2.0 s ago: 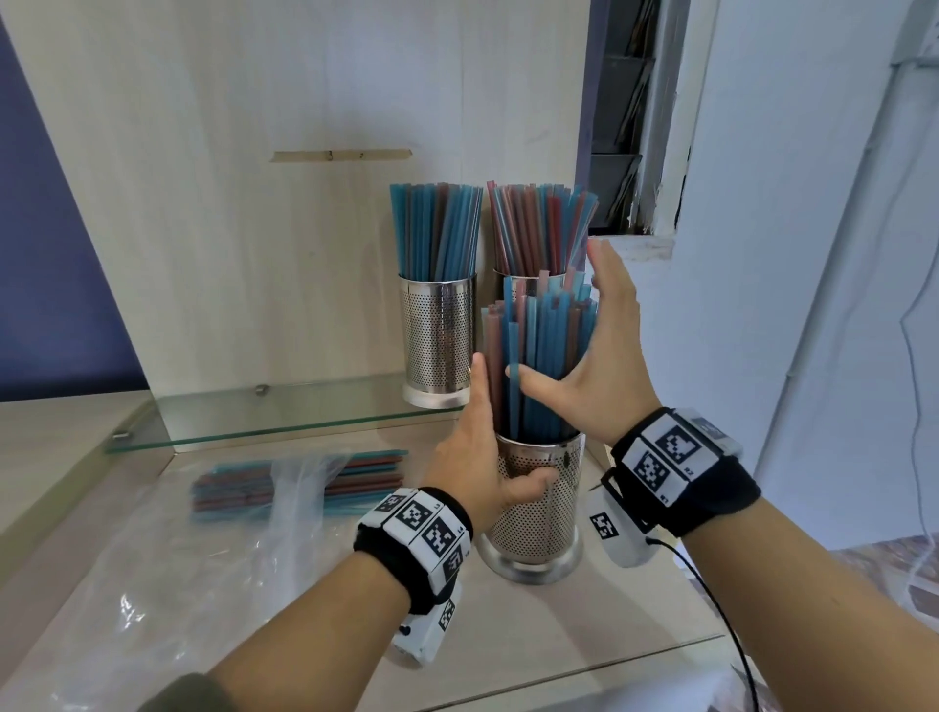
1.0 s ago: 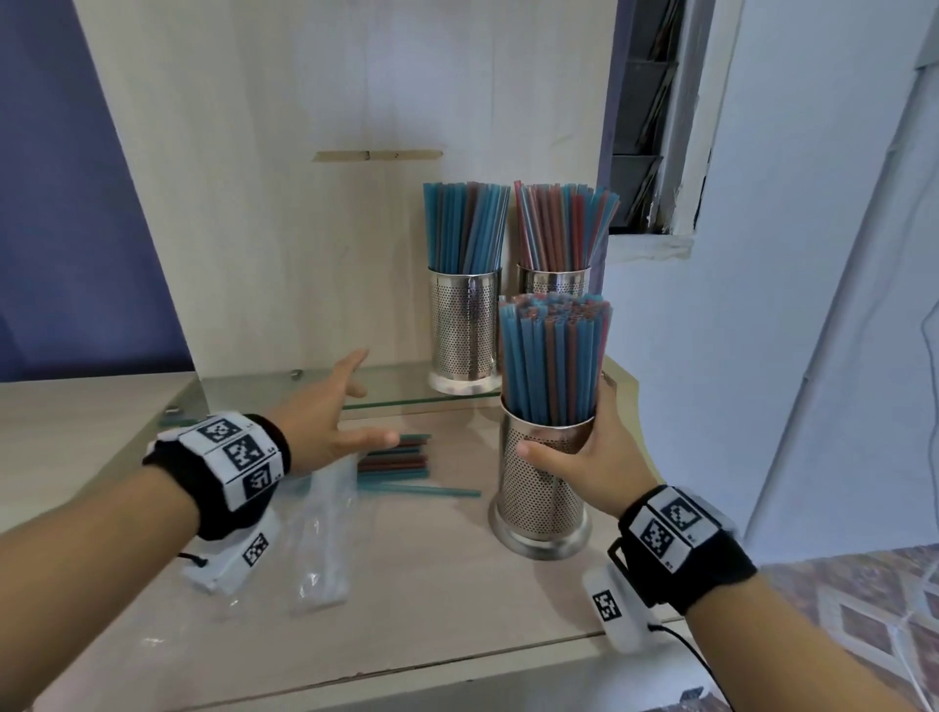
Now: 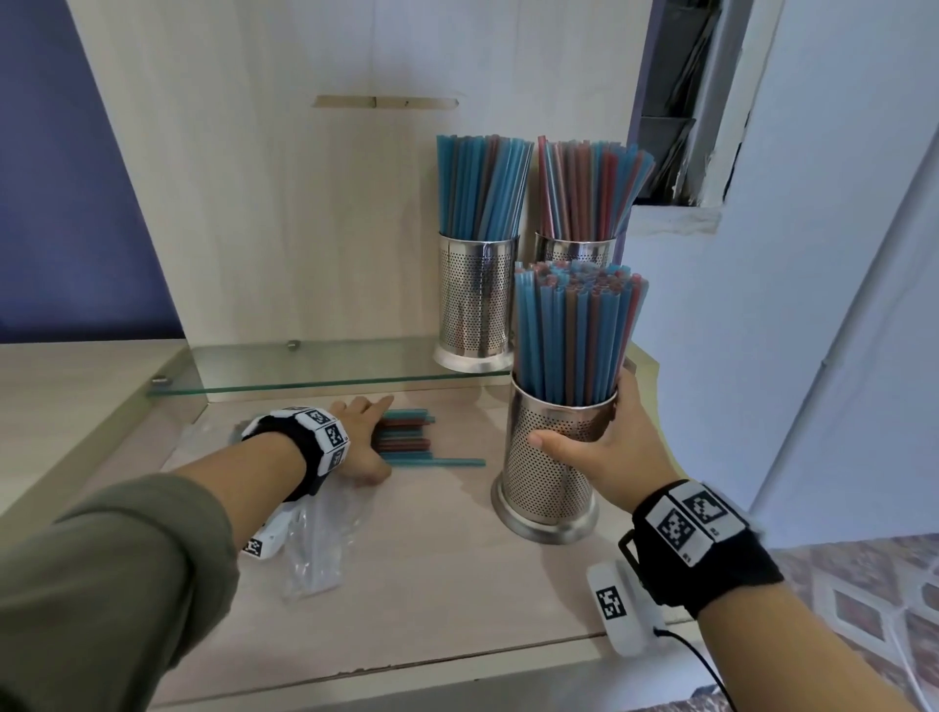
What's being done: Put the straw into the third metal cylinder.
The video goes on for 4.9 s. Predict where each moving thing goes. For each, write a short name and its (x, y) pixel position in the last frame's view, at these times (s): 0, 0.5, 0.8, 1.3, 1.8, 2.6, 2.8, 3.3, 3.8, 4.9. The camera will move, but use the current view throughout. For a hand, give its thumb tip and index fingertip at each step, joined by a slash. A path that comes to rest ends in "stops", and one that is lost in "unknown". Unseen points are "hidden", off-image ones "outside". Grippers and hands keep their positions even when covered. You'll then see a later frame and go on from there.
perforated metal cylinder: (552, 462) (552, 462) (550, 460) (548, 463) (545, 467) (549, 466) (549, 467) (510, 485) stops
bunch of blue and red straws: (393, 439) (389, 447) (372, 462) (356, 475) (349, 504) (367, 418) (333, 347) (198, 343) hidden (412, 523)
clear plastic bag: (301, 529) (301, 529) (301, 529) (301, 529) (301, 529) (285, 559) (275, 555) (216, 576) (252, 543) (307, 546)
left hand: (382, 477)/(390, 397) (380, 483)/(386, 433) (369, 489)/(400, 434) (380, 496)/(402, 457) (386, 539)/(414, 453) (413, 433)/(400, 415) (409, 367)/(395, 358) (350, 335)/(355, 359) (237, 147)/(270, 211) (417, 479)/(401, 419)
right hand: (527, 443)/(584, 362) (527, 441)/(580, 360) (526, 441)/(581, 359) (528, 442)/(582, 357) (526, 444)/(581, 358) (527, 445)/(580, 360) (528, 444)/(581, 358) (290, 557)/(312, 443) (298, 543)/(308, 485) (440, 349)/(449, 387)

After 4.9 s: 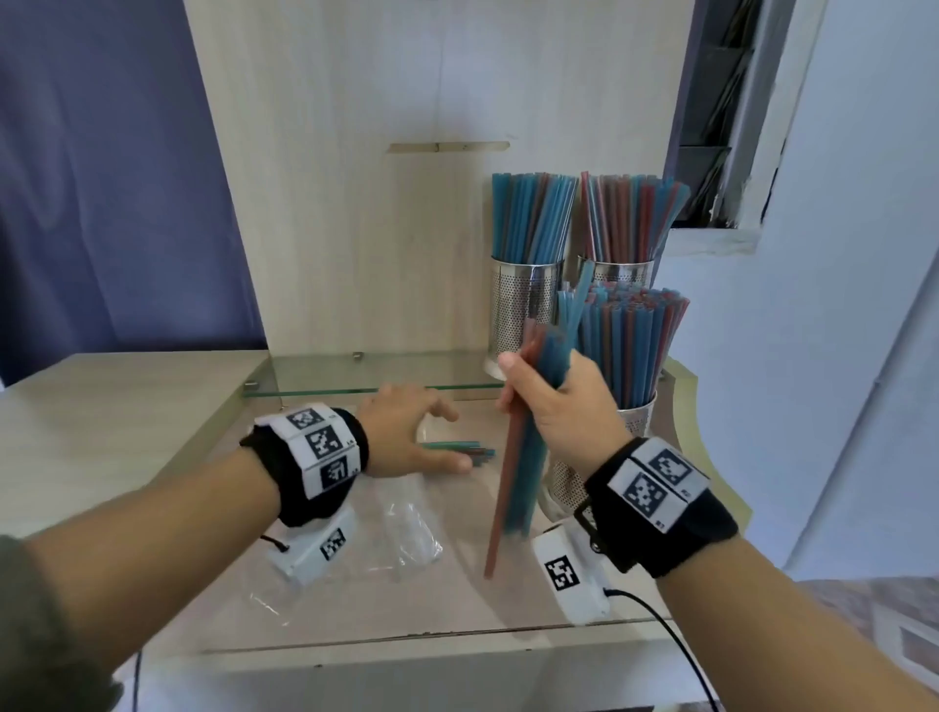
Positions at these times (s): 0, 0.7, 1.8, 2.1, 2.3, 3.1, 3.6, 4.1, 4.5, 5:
bunch of blue and red straws: (530, 433) (563, 424) (535, 409) (530, 419) (534, 417) (526, 379) (505, 409) (495, 393) (503, 381) (513, 383)
small bunch of mostly blue straws: (452, 452) (447, 454) (389, 336) (388, 306) (394, 277) (433, 317) (449, 349) (467, 334) hidden hidden
clear plastic bag: (367, 536) (367, 536) (371, 503) (365, 493) (365, 490) (399, 540) (399, 540) (399, 540) (399, 540) (366, 562)
left hand: (477, 467)/(460, 418) (441, 465)/(452, 432) (409, 320)/(408, 309) (406, 284)/(403, 272) (408, 255)/(409, 245) (452, 276)/(452, 276) (477, 280)/(478, 314) (488, 316)/(512, 317) (500, 257)/(505, 177) (401, 554)/(412, 441)
right hand: (500, 355)/(507, 387) (537, 365)/(538, 372) (513, 345)/(510, 351) (501, 354)/(503, 361) (506, 353)/(507, 359) (502, 318)/(503, 323) (452, 379)/(475, 340) (451, 387)/(466, 353) (464, 383)/(478, 368) (479, 375)/(494, 355)

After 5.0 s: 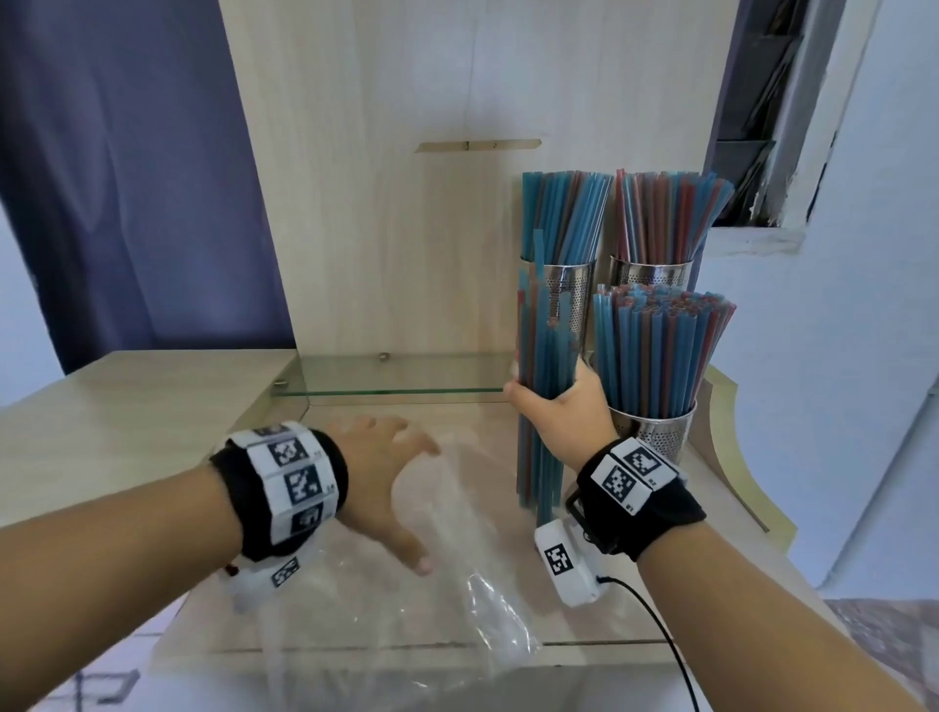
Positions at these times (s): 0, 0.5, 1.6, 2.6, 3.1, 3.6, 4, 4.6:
perforated metal cylinder: (653, 443) (653, 443) (653, 443) (645, 486) (640, 480) (649, 472) (647, 462) (631, 458)
bunch of blue and red straws: (544, 389) (576, 389) (599, 445) (916, 285) (875, 280) (873, 255) (843, 271) (817, 266)
clear plastic bag: (396, 573) (374, 542) (374, 470) stops
left hand: (429, 562)/(439, 445) (389, 523)/(448, 445) (669, 342)/(677, 261) (668, 429)/(637, 347) (626, 398)/(634, 377) (635, 430)/(656, 405) (652, 422)/(664, 400) (683, 423)/(600, 317)
right hand: (509, 380)/(524, 359) (534, 369)/(551, 352) (551, 421)/(571, 414) (868, 219)/(901, 204) (828, 214)/(852, 211) (857, 189)/(879, 188) (837, 199)/(880, 193) (813, 200)/(854, 191)

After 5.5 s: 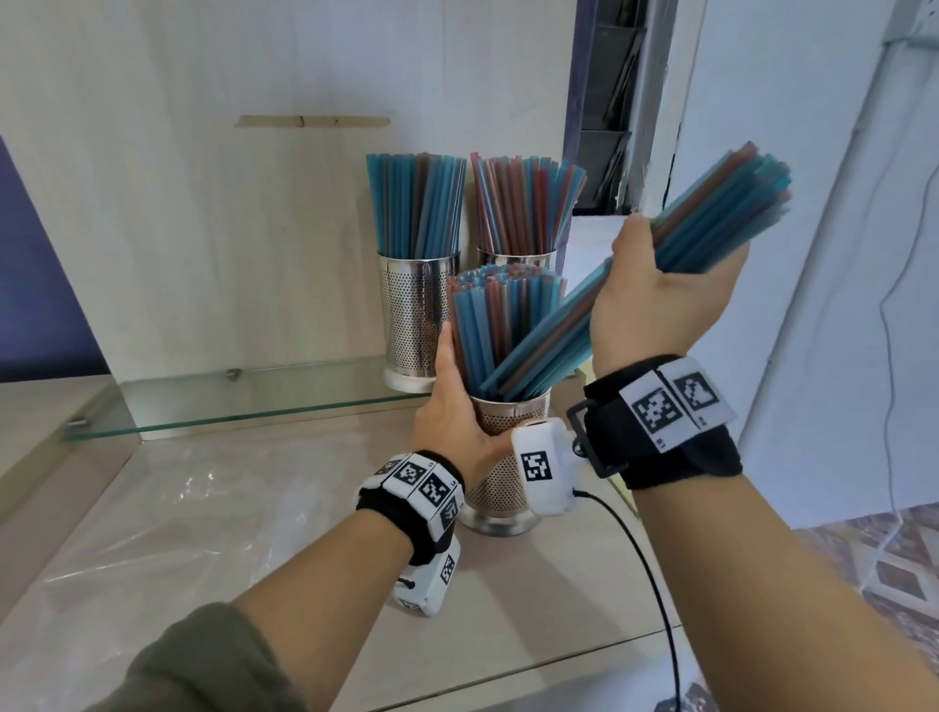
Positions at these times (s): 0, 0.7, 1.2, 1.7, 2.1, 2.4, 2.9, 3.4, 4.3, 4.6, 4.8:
perforated metal cylinder: (500, 467) (501, 460) (497, 462) (492, 472) (494, 466) (496, 467) (493, 465) (492, 464) (492, 472) (489, 478) (473, 485)
bunch of blue and red straws: (631, 279) (644, 265) (627, 254) (550, 243) (534, 261) (528, 273) (504, 294) (509, 305) (496, 341) (494, 343) (492, 326)
left hand: (552, 419)/(443, 319) (549, 416)/(443, 314) (528, 415)/(443, 318) (521, 409)/(435, 316) (528, 425)/(439, 316) (524, 427)/(439, 315) (519, 432)/(434, 316) (519, 432)/(435, 317) (523, 432)/(433, 316) (528, 440)/(431, 316) (510, 425)/(423, 290)
right hand: (638, 209)/(687, 200) (647, 209)/(729, 181) (616, 207)/(685, 175) (520, 215)/(556, 171) (492, 235)/(506, 208) (482, 252)/(504, 221) (466, 186)/(450, 132) (486, 215)/(466, 157) (495, 341)/(463, 273) (514, 342)/(492, 264) (522, 380)/(552, 270)

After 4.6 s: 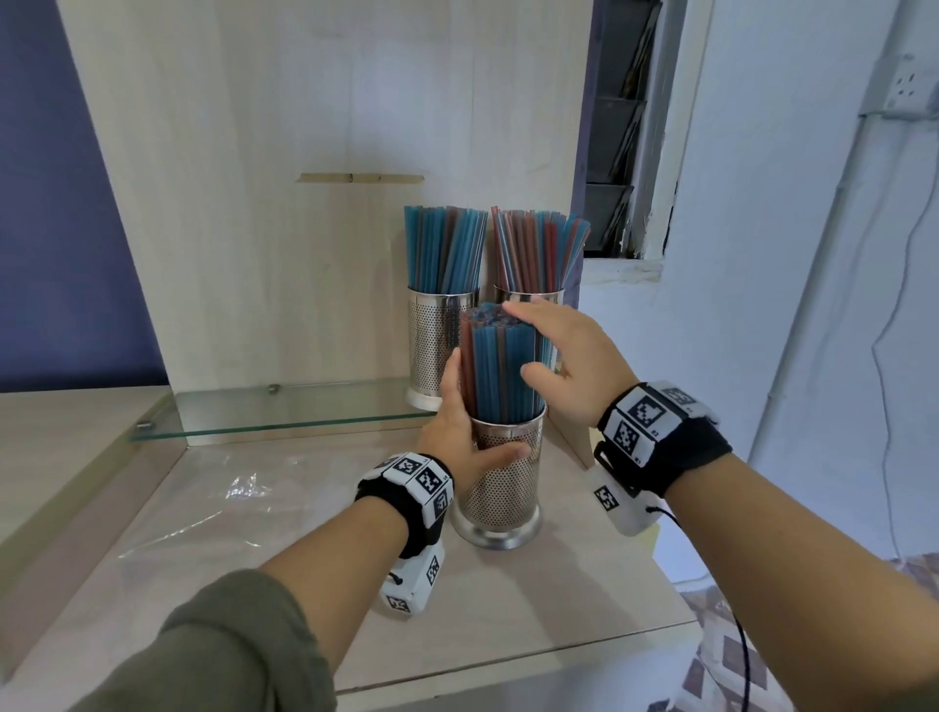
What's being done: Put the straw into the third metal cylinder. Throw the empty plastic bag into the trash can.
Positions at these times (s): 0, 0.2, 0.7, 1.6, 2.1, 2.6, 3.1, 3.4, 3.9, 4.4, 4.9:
perforated metal cylinder: (500, 480) (487, 484) (382, 361) (347, 353) (352, 356) (352, 356) (352, 356) (352, 356) (352, 356) (352, 356) hidden
bunch of blue and red straws: (508, 367) (506, 352) (359, 198) (337, 251) (339, 252) (339, 252) (339, 252) (339, 252) (339, 252) hidden hidden
clear plastic bag: (227, 521) (227, 521) (227, 521) (227, 521) (227, 521) (510, 547) (619, 593) (726, 692) outside outside outside
left hand: (534, 451)/(455, 342) (520, 437)/(450, 321) (393, 320)/(316, 232) (323, 397)/(316, 338) (265, 641)/(320, 489) (463, 544)/(489, 431) (626, 599)/(609, 525) outside/(695, 533) outside/(771, 656) outside/(804, 655) outside/(779, 665)
right hand: (525, 366)/(508, 301) (530, 397)/(557, 307) (371, 365)/(430, 264) (351, 360)/(389, 296) (372, 562)/(363, 449) (542, 514)/(538, 469) (764, 682)/(727, 448) (702, 682)/(682, 532) outside/(737, 600) (778, 682)/(792, 636) outside

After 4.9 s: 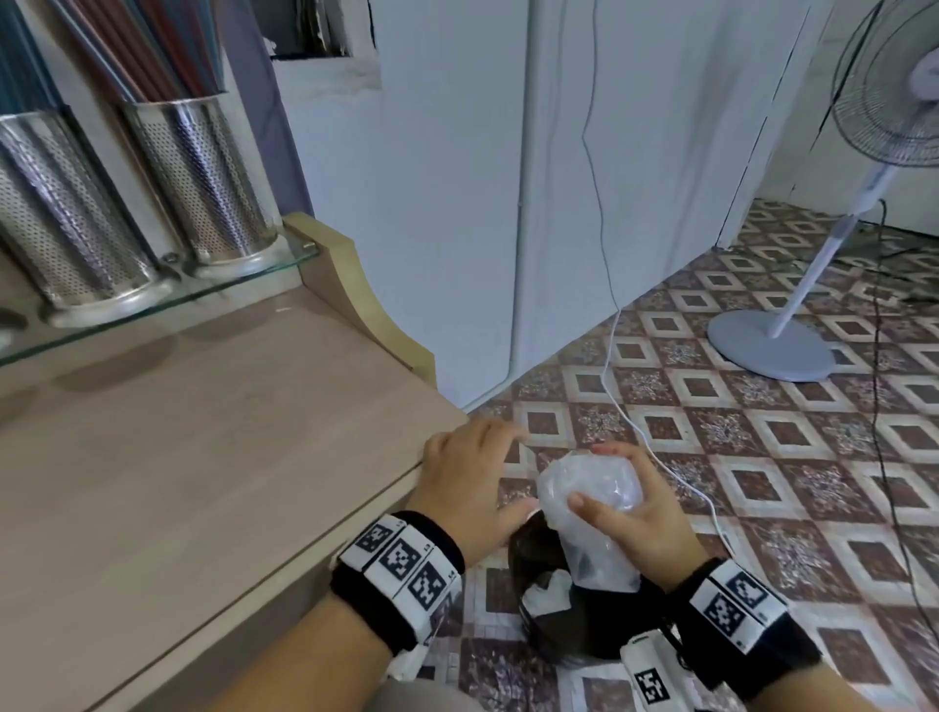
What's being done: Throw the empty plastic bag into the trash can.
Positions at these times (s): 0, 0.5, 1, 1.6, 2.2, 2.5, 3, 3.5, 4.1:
clear plastic bag: (591, 514) (600, 553) (580, 580) (588, 564) (589, 530) (584, 530) (581, 524) (586, 530) (579, 568)
black round trash can: (580, 595) (580, 595) (580, 595) (610, 486) (602, 475) (589, 482) (584, 485) (594, 480) (601, 499)
single red straw: hidden hidden hidden (539, 679) (539, 679) (539, 679) (535, 659) (540, 601) (604, 495)
left hand: (546, 494)/(537, 429) (553, 506)/(545, 464) (555, 550)/(550, 514) (553, 581)/(518, 505) (567, 550)/(523, 484) (559, 544)/(522, 483) (555, 546)/(521, 484) (554, 540)/(524, 480) (536, 574)/(516, 498)
right hand: (567, 496)/(590, 454) (581, 563)/(604, 522) (612, 590)/(622, 547) (650, 583)/(669, 559) (620, 609)/(627, 608) (542, 653)/(547, 653) (526, 667)/(535, 667) (533, 620)/(536, 616) (610, 529)/(603, 513)

